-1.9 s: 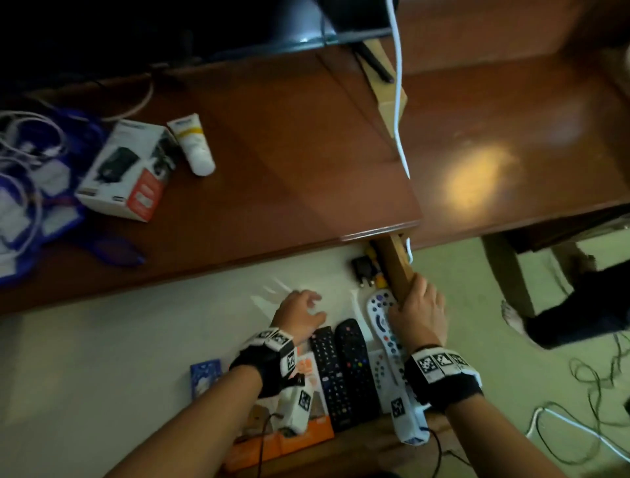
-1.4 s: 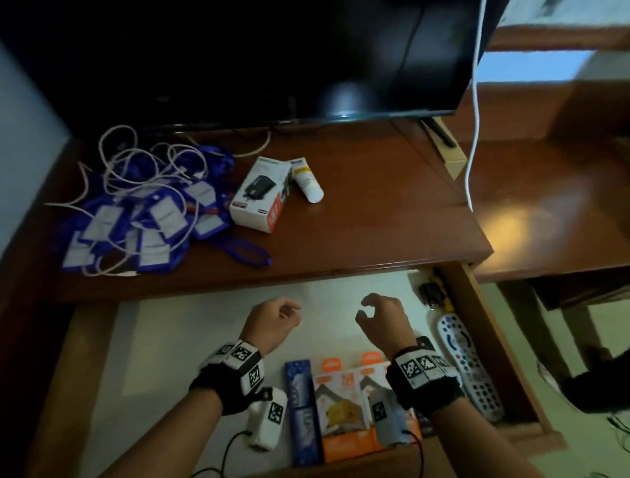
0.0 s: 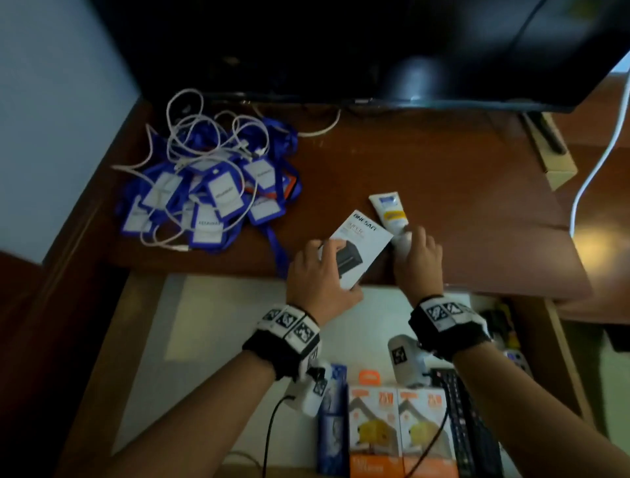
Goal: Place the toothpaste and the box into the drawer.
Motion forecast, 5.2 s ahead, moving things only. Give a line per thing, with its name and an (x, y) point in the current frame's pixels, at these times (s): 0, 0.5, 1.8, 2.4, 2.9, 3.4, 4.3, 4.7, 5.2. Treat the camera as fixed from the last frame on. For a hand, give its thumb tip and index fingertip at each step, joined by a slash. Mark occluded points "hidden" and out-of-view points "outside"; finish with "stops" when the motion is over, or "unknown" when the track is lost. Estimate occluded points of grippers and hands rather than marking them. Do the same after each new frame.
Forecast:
white charger box: (356, 246) (303, 352) (292, 412) (275, 420) (264, 425) (268, 430) (249, 418) stops
white and yellow toothpaste tube: (393, 217) (367, 296) (356, 397) (309, 420) (303, 417) (306, 416) (308, 411) stops
left hand: (358, 289)/(341, 247) (309, 386)/(276, 313) (306, 417)/(291, 350) (287, 422)/(269, 356) (276, 449)/(255, 361) (289, 450)/(260, 369) (252, 380)/(243, 348) (228, 230)/(226, 210) (236, 211)/(227, 198)
right hand: (400, 253)/(408, 238) (367, 338)/(378, 317) (369, 359)/(371, 352) (301, 391)/(304, 376) (314, 382)/(307, 373) (305, 391)/(306, 369) (333, 311)/(331, 301) (317, 282)/(347, 249) (309, 299)/(347, 249)

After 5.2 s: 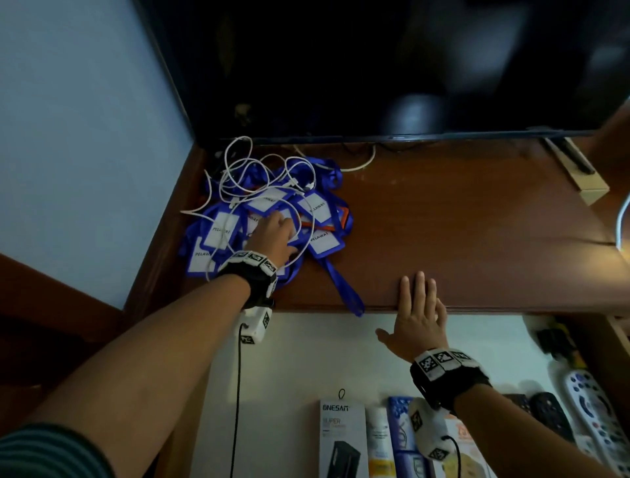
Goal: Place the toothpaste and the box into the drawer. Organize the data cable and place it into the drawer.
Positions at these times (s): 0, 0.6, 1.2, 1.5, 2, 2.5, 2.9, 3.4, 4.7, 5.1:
white data cable: (246, 174) (245, 116) outside (285, 35) (240, 2) (325, 294) (322, 321) (323, 368) (325, 189) (326, 241)
left hand: (295, 247)/(287, 235) (235, 71)/(219, 73) outside outside outside (119, 312)/(89, 312) (101, 309)/(75, 315) (133, 317)/(108, 353) (113, 157)/(119, 201) (263, 152)/(304, 188)
right hand: (374, 330)/(407, 277) (378, 328)/(406, 277) (247, 115)/(267, 68) (279, 119)/(276, 162) (342, 236)/(335, 269) (518, 330)/(532, 350) (477, 374)/(513, 382) (519, 319)/(525, 360) (441, 254)/(478, 268) (385, 279)/(388, 310)

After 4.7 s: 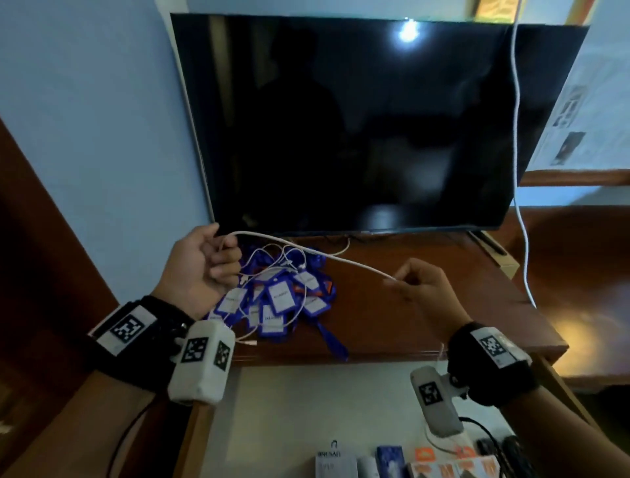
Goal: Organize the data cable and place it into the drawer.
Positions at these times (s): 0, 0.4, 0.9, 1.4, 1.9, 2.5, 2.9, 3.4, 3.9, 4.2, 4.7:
white data cable: (315, 252) (316, 283) (341, 268) (349, 299) (331, 280) (278, 268) (314, 305) (357, 333) (365, 336) (324, 334) (274, 273)
left hand: (224, 226)/(227, 243) (289, 225)/(307, 240) (331, 254)/(355, 273) (339, 262)/(351, 291) (305, 249)/(302, 284) (249, 242)/(266, 256) (304, 267)/(320, 291) (353, 296)/(357, 325) (350, 296)/(344, 325) (320, 307)/(298, 324) (248, 260)/(252, 278)
right hand: (382, 281)/(400, 285) (349, 287)/(351, 299) (371, 259)/(369, 267) (363, 278)/(354, 304) (358, 303)/(366, 311) (337, 333)/(343, 340) (334, 330)/(340, 342) (373, 302)/(375, 308) (369, 319)/(377, 347) (368, 347)/(372, 348) (355, 348)/(365, 357)

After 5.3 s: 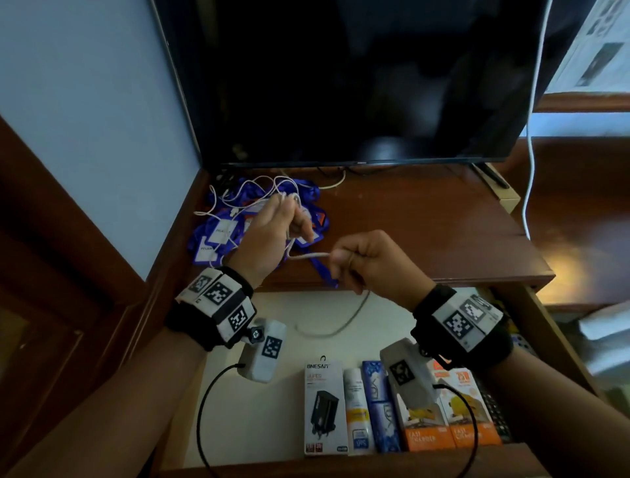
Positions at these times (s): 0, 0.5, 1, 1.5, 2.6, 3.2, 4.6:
white data cable: (295, 241) (334, 247) (293, 209) (312, 248) (343, 291) (333, 284) (343, 271)
left hand: (288, 198)/(307, 224) (320, 226)/(335, 250) (267, 187)/(282, 200) (310, 211)/(325, 229) (347, 248)/(345, 260) (324, 277)/(334, 259) (331, 266)/(330, 244)
right hand: (331, 248)/(336, 273) (360, 214)/(361, 240) (369, 259)/(375, 267) (334, 261)/(342, 280) (339, 272)/(361, 288) (358, 271)/(359, 265) (352, 271)/(352, 261)

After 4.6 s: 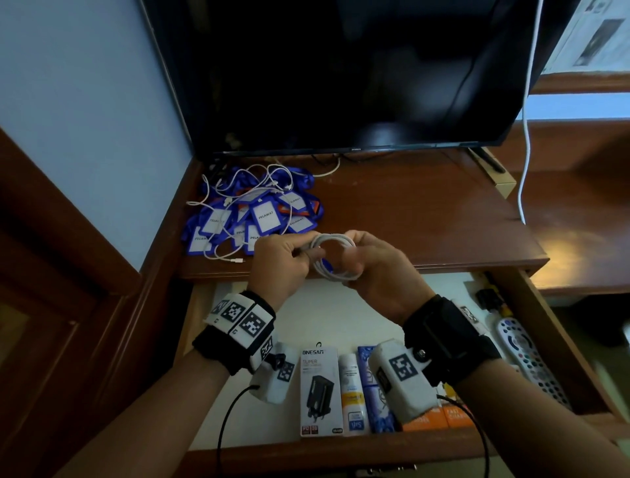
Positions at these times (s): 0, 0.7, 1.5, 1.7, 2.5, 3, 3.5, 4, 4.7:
white data cable: (334, 256) (316, 256) (340, 233) (341, 235) (341, 245) (335, 248) (334, 285) (253, 359) hidden
long white data cable: (251, 193) (251, 193) (251, 193) (251, 193) (251, 193) (251, 193) (251, 193) (251, 193) (217, 197)
left hand: (322, 252)/(320, 230) (310, 252)/(309, 231) (329, 235)/(329, 226) (328, 229)/(328, 224) (338, 253)/(341, 248) (332, 255)/(337, 246) (319, 283)/(319, 276) (252, 351)/(250, 355) (214, 394)/(210, 402)
right hand: (341, 256)/(342, 246) (358, 259)/(362, 268) (350, 239)/(358, 239) (353, 244)/(343, 239) (352, 247)/(343, 259) (348, 251)/(343, 261) (339, 285)/(340, 296) (296, 282)/(297, 287) (235, 267)/(226, 258)

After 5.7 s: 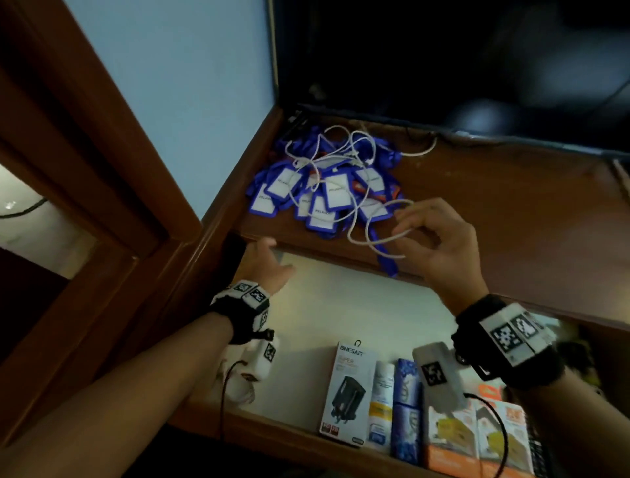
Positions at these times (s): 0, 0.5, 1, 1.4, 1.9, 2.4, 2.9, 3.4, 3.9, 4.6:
long white data cable: (356, 215) (404, 229) (416, 164) (441, 99) (421, 126) (456, 84) (486, 74) (496, 114) (556, 23) (574, 79)
left hand: (293, 267)/(274, 243) (333, 187)/(333, 189) (339, 50)/(339, 49) outside (399, 68)/(407, 68) (421, 77)/(411, 79) (342, 93)/(322, 107) (333, 113)/(334, 100) outside (387, 61)/(362, 76)
right hand: (395, 240)/(397, 236) (500, 266)/(491, 265) (499, 259)/(504, 255) (508, 251)/(521, 232) (487, 212)/(511, 197) (471, 92)/(478, 116) outside (623, 179)/(614, 163) (554, 58)/(557, 36) outside

